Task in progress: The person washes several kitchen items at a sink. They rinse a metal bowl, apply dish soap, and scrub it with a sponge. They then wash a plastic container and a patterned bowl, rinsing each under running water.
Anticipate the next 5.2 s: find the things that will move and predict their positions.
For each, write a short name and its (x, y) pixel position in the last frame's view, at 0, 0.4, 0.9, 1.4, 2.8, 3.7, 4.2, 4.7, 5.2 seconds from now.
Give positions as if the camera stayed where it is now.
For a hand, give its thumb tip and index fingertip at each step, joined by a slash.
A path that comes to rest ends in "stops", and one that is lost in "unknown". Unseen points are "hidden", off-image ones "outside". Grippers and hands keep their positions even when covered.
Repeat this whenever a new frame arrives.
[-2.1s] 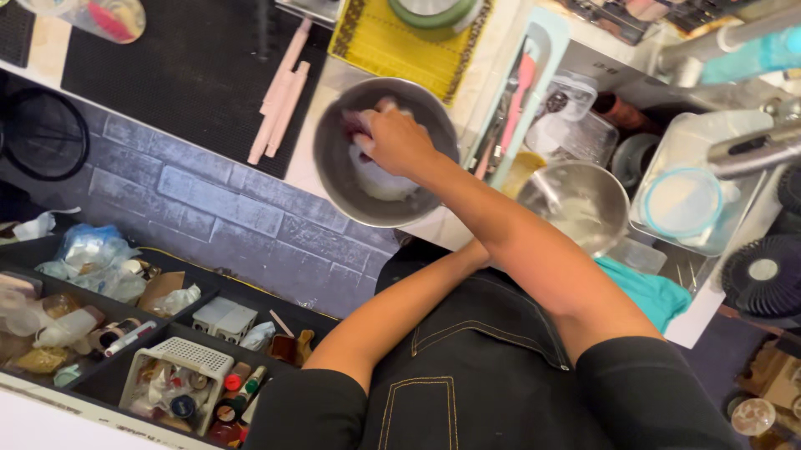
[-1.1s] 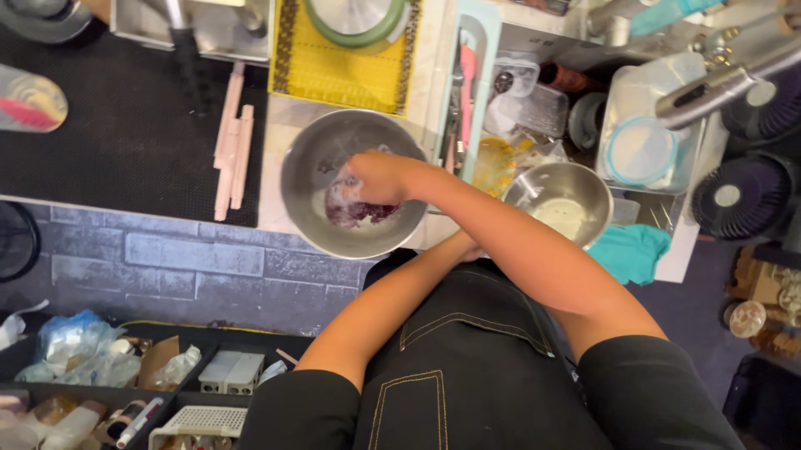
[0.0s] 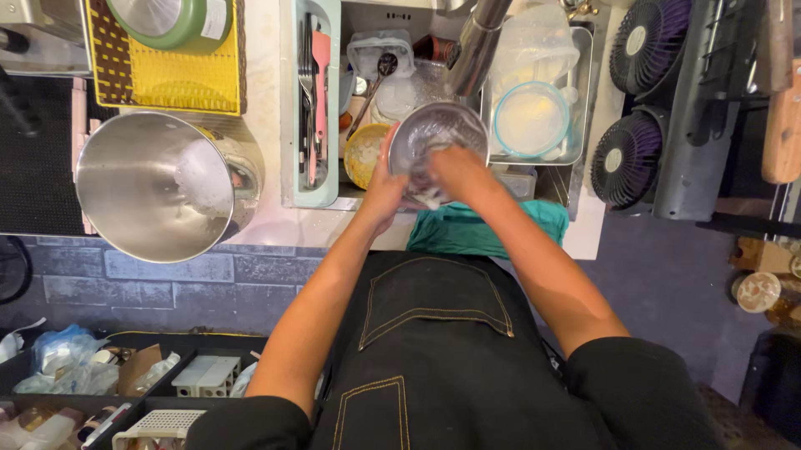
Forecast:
small steel bowl: (438, 150) (439, 152) (448, 145) (453, 150) (460, 138) (427, 141) (439, 143) (441, 141) (429, 140)
maroon mesh scrubber: (428, 179) (450, 137) (420, 167) (444, 171) (442, 142) (423, 161) (424, 152) (429, 169) (424, 159)
left hand: (411, 189)/(398, 130) (418, 184)/(401, 119) (411, 164)/(408, 111) (420, 147)/(419, 119) (426, 155)/(424, 119) (397, 141)/(396, 110) (395, 143)/(399, 120) (399, 141)/(405, 119) (393, 142)/(398, 113)
right hand: (434, 164)/(432, 152) (449, 152)/(447, 139) (416, 163)/(416, 154) (436, 163)/(437, 151) (434, 157)/(451, 125) (425, 157)/(429, 153) (422, 166)/(423, 142) (430, 159)/(431, 152) (413, 174)/(418, 158)

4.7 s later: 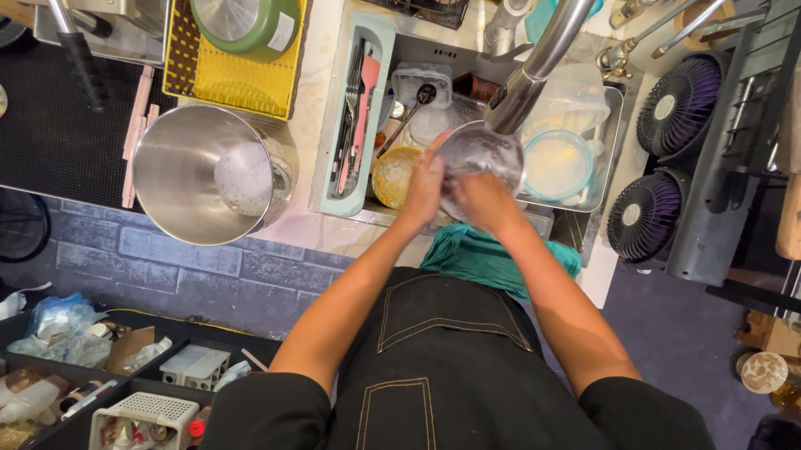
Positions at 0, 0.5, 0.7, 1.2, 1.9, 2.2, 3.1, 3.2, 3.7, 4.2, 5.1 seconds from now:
small steel bowl: (479, 165) (469, 162) (474, 168) (491, 179) (513, 225) (532, 206) (480, 173) (476, 169) (481, 164) (505, 214) (470, 180)
maroon mesh scrubber: (462, 190) (461, 180) (443, 200) (474, 155) (572, 177) (546, 232) (523, 181) (527, 176) (533, 195) (516, 160) (465, 201)
left hand: (440, 159)/(448, 139) (436, 159)/(444, 133) (438, 159)/(445, 133) (446, 159)/(452, 137) (499, 217)/(504, 196) (511, 216)/(517, 194) (434, 173)/(444, 150) (428, 173)/(428, 146) (458, 185)/(457, 166) (483, 219)/(494, 212) (437, 203)/(439, 148)
right hand: (465, 180)/(467, 174) (448, 191)/(455, 178) (447, 194)/(447, 188) (474, 166)/(475, 150) (587, 180)/(570, 167) (528, 227)/(542, 237) (526, 172)/(534, 143) (513, 166)/(529, 148) (519, 183)/(532, 166) (524, 138)/(482, 149) (470, 203)/(467, 192)

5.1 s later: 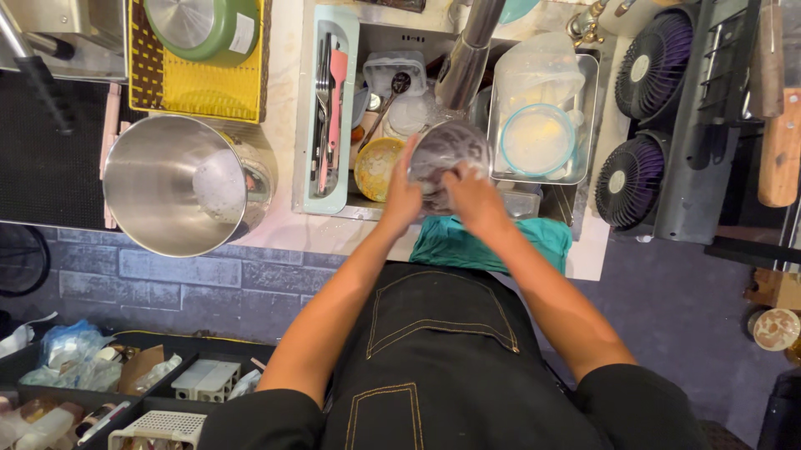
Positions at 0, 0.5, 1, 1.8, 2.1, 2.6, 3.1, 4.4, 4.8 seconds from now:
small steel bowl: (449, 162) (452, 166) (466, 156) (468, 172) (500, 220) (443, 161) (402, 93) stops
maroon mesh scrubber: (448, 185) (458, 166) (440, 184) (521, 176) (499, 166) (496, 204) (489, 200) hidden hidden
yellow patterned bowl: (379, 169) (379, 169) (379, 169) (379, 169) (379, 169) (379, 169) (382, 165) (407, 151) (419, 146)
left hand: (418, 189)/(415, 133) (418, 193)/(416, 139) (428, 151)/(432, 127) (452, 189)/(460, 181) (485, 215)/(490, 212) (423, 167)/(416, 173) (400, 151)/(397, 138) (402, 181)/(390, 146) (404, 170)/(405, 151)
right hand: (453, 186)/(449, 175) (448, 182)/(451, 163) (440, 176)/(440, 173) (548, 167)/(517, 161) (515, 144)/(482, 154) (514, 177)/(497, 173) (511, 174)/(488, 169) (498, 52)/(507, 42) (488, 72)/(490, 48)

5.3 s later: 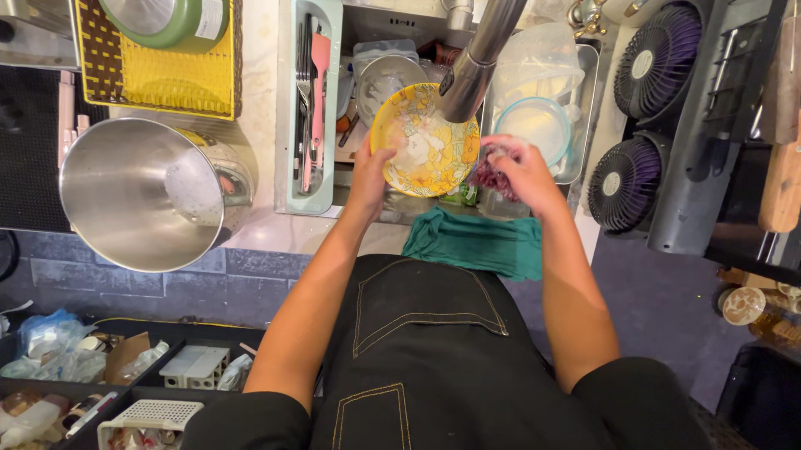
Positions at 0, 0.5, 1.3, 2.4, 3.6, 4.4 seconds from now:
maroon mesh scrubber: (496, 174) (477, 196) (480, 191) (489, 186) (500, 175) (503, 185)
yellow patterned bowl: (424, 140) (428, 140) (423, 135) (427, 129) (431, 132) (441, 130)
left hand: (391, 152)/(391, 122) (395, 143)/(402, 130) (396, 149)/(410, 140) (395, 130)/(406, 124) (392, 129)/(404, 118) (426, 104)/(430, 69)
right hand: (494, 159)/(483, 145) (466, 168)/(458, 145) (482, 155)/(475, 139) (497, 155)/(489, 139) (504, 144)/(494, 128) (508, 158)/(498, 145)

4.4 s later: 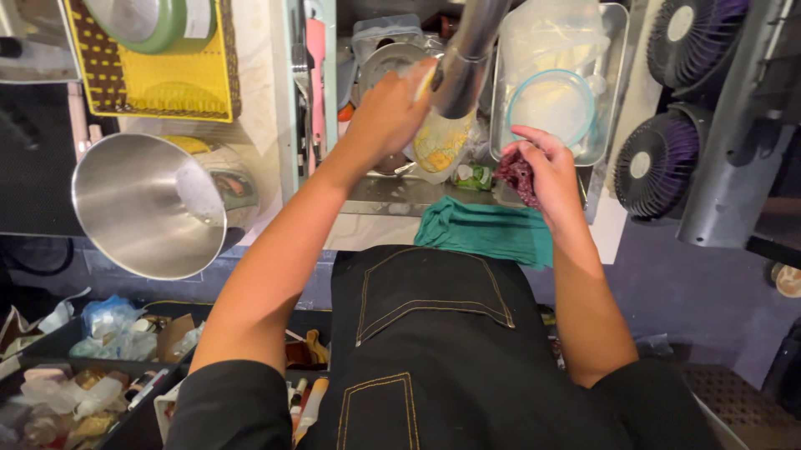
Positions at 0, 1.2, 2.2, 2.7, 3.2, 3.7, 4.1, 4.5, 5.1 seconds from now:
maroon mesh scrubber: (517, 174) (522, 173) (543, 143) (534, 139) hidden hidden hidden (481, 168) (482, 178)
yellow patterned bowl: (441, 122) (447, 133) (447, 136) (442, 140) (439, 131) (438, 113) stops
left hand: (429, 90)/(433, 51) (430, 87)/(436, 64) (435, 92)/(444, 74) (433, 95)/(436, 94) (433, 95)/(442, 63) (427, 89)/(434, 31) (430, 88)/(435, 33) (428, 88)/(434, 34) (425, 86)/(431, 41)
right hand: (522, 145)/(511, 130) (526, 150)/(512, 134) (474, 139)/(448, 105) (474, 138)/(426, 98) (481, 139)/(467, 110) (463, 136)/(464, 109) (463, 126)/(468, 107) (464, 136)/(455, 98) (457, 154)/(434, 100)

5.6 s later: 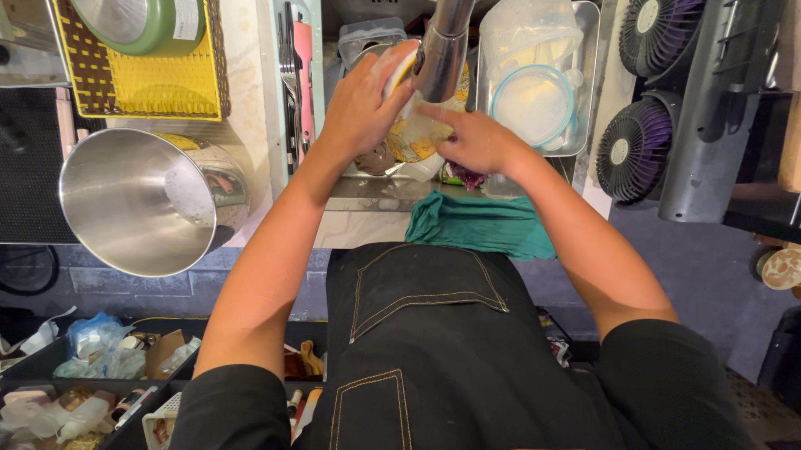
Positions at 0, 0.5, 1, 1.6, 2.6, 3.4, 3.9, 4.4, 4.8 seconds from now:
maroon mesh scrubber: (466, 174) (463, 171) (461, 168) (464, 171) (477, 169) (473, 181) (474, 183) (521, 135) (530, 135)
yellow patterned bowl: (423, 110) (424, 111) (423, 111) (424, 110) (422, 129) (419, 112) (420, 113) (426, 128) (436, 123)
left hand: (410, 88)/(412, 41) (410, 86)/(412, 41) (412, 91)/(412, 43) (411, 87)/(412, 46) (416, 95)/(417, 65) (402, 85)/(404, 49) (400, 84)/(400, 50) (391, 111)/(406, 95) (401, 110)/(408, 73)
right hand: (443, 148)/(422, 104) (443, 146)/(423, 109) (443, 141)/(425, 108) (444, 145)/(421, 110) (450, 147)/(428, 111) (447, 157)/(419, 103) (445, 161)/(419, 114) (523, 124)/(514, 84) (535, 112)/(512, 91)

